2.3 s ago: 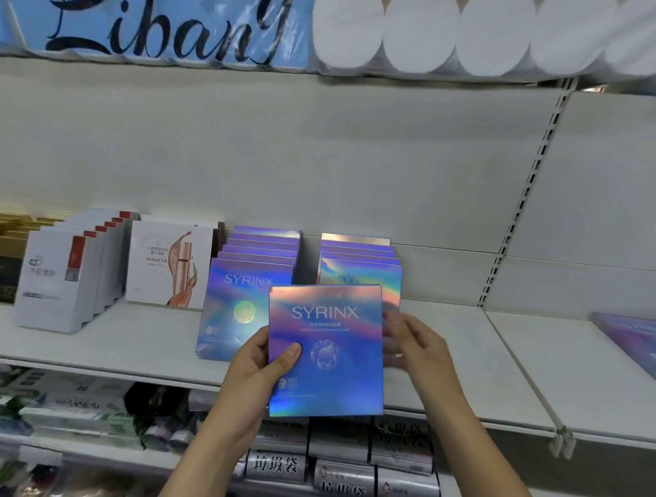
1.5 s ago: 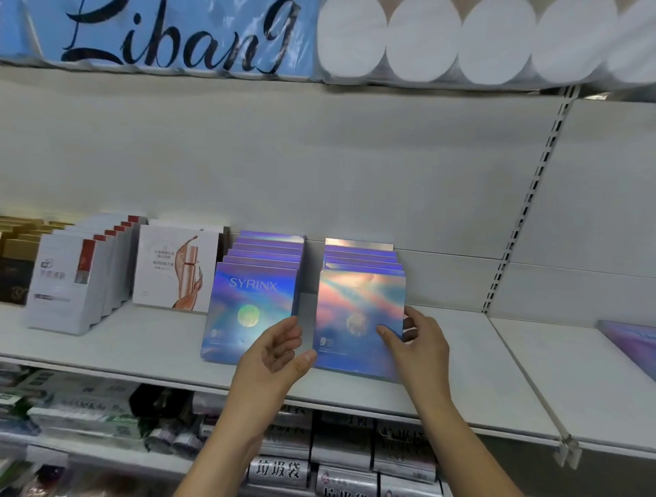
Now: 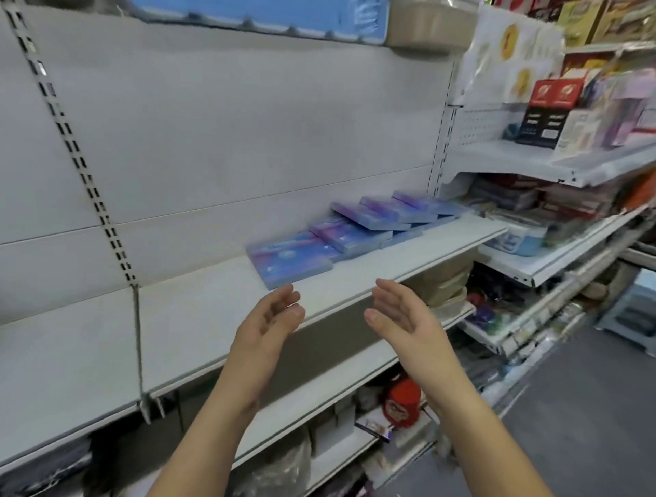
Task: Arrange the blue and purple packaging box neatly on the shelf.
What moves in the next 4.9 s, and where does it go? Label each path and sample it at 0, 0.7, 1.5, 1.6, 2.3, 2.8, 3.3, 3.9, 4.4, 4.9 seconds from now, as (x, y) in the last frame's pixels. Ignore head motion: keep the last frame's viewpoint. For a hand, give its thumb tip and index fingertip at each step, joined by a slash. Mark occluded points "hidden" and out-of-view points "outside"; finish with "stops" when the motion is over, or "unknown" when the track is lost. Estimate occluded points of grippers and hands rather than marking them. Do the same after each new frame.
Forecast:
blue-purple holographic SYRINX box: (367, 215) (367, 215) (355, 225) (354, 222) (285, 226) (120, 341) outside outside outside outside
blue-purple holographic SYRINX box: (426, 203) (426, 203) (427, 206) (430, 207) (403, 168) (256, 259) (107, 284) outside outside outside
left hand: (301, 311)/(300, 288) (356, 209)/(347, 208) (358, 211)/(333, 210) (355, 212)/(345, 212) (281, 217)/(272, 215) (79, 349)/(66, 332) outside outside outside outside
right hand: (366, 311)/(375, 279) (410, 210)/(412, 197) (426, 197)/(432, 202) (428, 199)/(434, 201) (414, 159)/(415, 148) (279, 239)/(267, 232) (134, 265)/(127, 251) outside outside outside

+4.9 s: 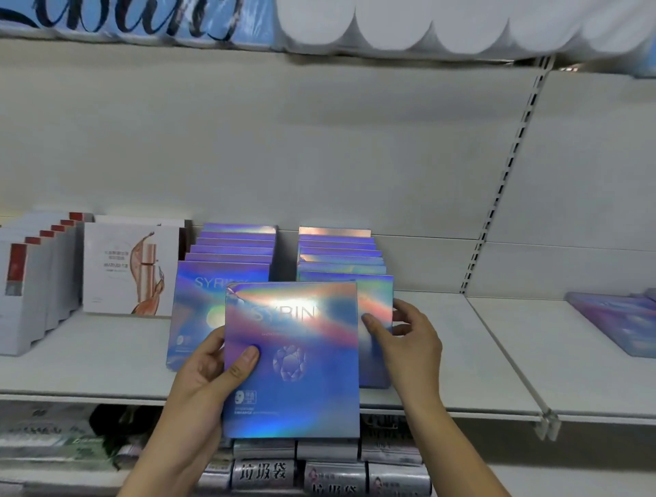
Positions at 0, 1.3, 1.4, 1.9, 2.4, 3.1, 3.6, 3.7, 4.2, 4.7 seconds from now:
blue-purple holographic SYRINX box: (292, 361) (434, 289) (429, 284) (422, 277) stops
blue-purple holographic SYRINX box: (367, 326) (341, 326) stops
left hand: (253, 359)/(256, 328) (363, 353)/(354, 315) (362, 354)/(354, 313) (382, 361)/(371, 320) (507, 419)/(515, 393) outside outside outside outside outside
right hand: (368, 315)/(386, 300) (456, 293)/(460, 277) (448, 288)/(453, 273) (450, 284)/(469, 264) (592, 440)/(600, 406) outside outside outside outside outside

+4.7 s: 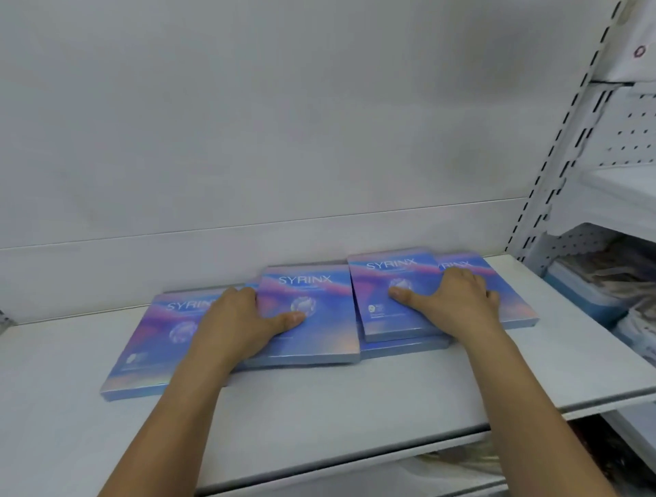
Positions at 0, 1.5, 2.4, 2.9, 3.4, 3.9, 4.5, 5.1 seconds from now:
blue-purple holographic SYRINX box: (305, 314) outside outside outside outside outside outside outside
blue-purple holographic SYRINX box: (400, 293) outside outside outside outside outside hidden hidden
left hand: (304, 312)/(257, 322) outside outside outside outside outside outside outside
right hand: (390, 286)/(440, 286) (18, 395)/(47, 349) outside outside outside outside outside outside

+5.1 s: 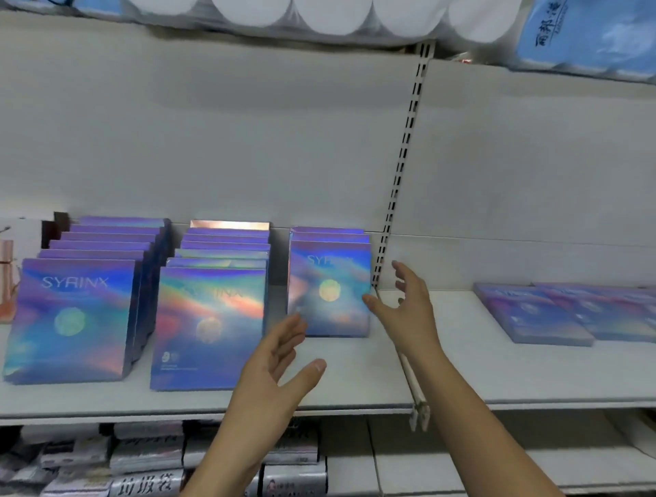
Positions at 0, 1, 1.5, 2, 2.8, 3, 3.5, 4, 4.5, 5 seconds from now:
blue-purple holographic SYRINX box: (531, 312) (531, 312) (531, 312) (395, 319) (434, 302) (407, 335) (299, 393) (270, 358) (307, 389) (315, 376)
blue-purple holographic SYRINX box: hidden outside outside outside outside (622, 294) (465, 332) (360, 302) (332, 291) (321, 285)
left hand: (319, 363)/(302, 317) outside/(653, 326) (552, 319)/(513, 300) (487, 324)/(426, 301) (539, 311)/(531, 300) (497, 348)/(488, 341) (341, 418)/(329, 394) (273, 358)/(270, 336) (268, 386)/(275, 353) (270, 374)/(276, 347)
right hand: (364, 293)/(391, 261) outside outside outside outside (648, 282)/(633, 269) (493, 317)/(486, 301) (381, 291)/(383, 275) (347, 291)/(361, 280) (384, 298)/(368, 298)

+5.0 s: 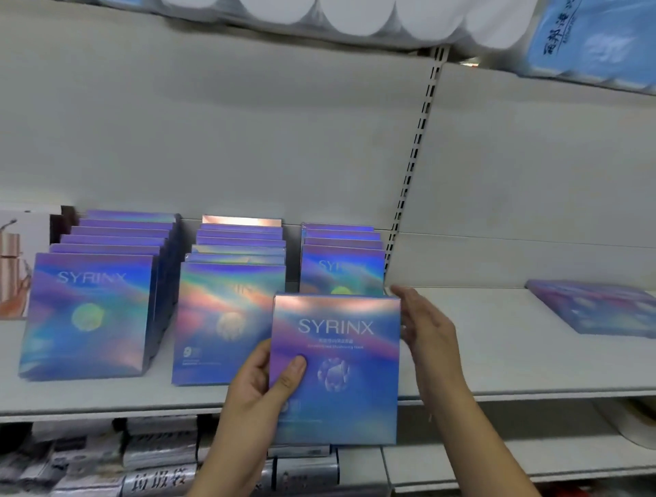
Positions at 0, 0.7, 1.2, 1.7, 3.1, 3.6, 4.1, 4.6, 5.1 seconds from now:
blue-purple holographic SYRINX box: (334, 370) (348, 309) (344, 298) stops
blue-purple holographic SYRINX box: (584, 306) (584, 306) (584, 306) (584, 306) (590, 308) (590, 302) (540, 304) (421, 328) (358, 389)
blue-purple holographic SYRINX box: outside outside outside outside (647, 312) outside (611, 286) (526, 311) (447, 326)
left hand: (301, 367)/(304, 341) (319, 377)/(300, 334) (336, 381)/(327, 341) (628, 378)/(561, 329) (600, 297)/(546, 279) (593, 301)/(573, 289) (542, 305)/(511, 293) (406, 330)/(392, 313) (336, 397)/(319, 367)
right hand: (405, 294)/(389, 293) (369, 310)/(374, 293) (379, 305)/(396, 285) (643, 362)/(648, 335) (639, 308)/(651, 301) outside (620, 288)/(620, 271) (541, 313)/(544, 296) (466, 327)/(468, 305)

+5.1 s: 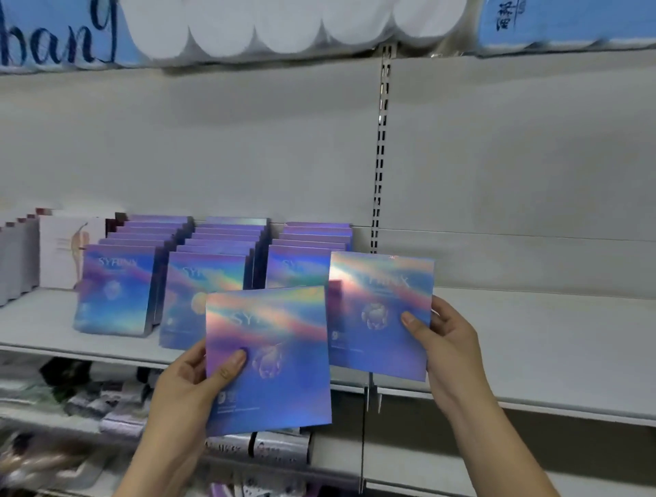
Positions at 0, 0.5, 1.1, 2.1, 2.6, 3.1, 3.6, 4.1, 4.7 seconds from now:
blue-purple holographic SYRINX box: (269, 360) (230, 344) (260, 345) (305, 305) (296, 314) (302, 316) (308, 313) stops
blue-purple holographic SYRINX box: (378, 316) (316, 298) (310, 278) hidden hidden hidden hidden hidden hidden
left hand: (239, 361)/(238, 337) (198, 349)/(206, 320) (232, 344)/(243, 321) (250, 335)/(246, 294) (275, 339)/(249, 297) (299, 306)/(278, 283) (303, 296)/(294, 278) (297, 275)/(298, 267) (298, 273)/(298, 264)
right hand: (403, 319)/(408, 298) (331, 301)/(338, 282) (354, 294)/(368, 285) (332, 300)/(339, 286) (331, 309)/(350, 292) (313, 316)/(334, 285) (310, 305)/(329, 278) (318, 291)/(324, 280) (317, 291)/(322, 280)

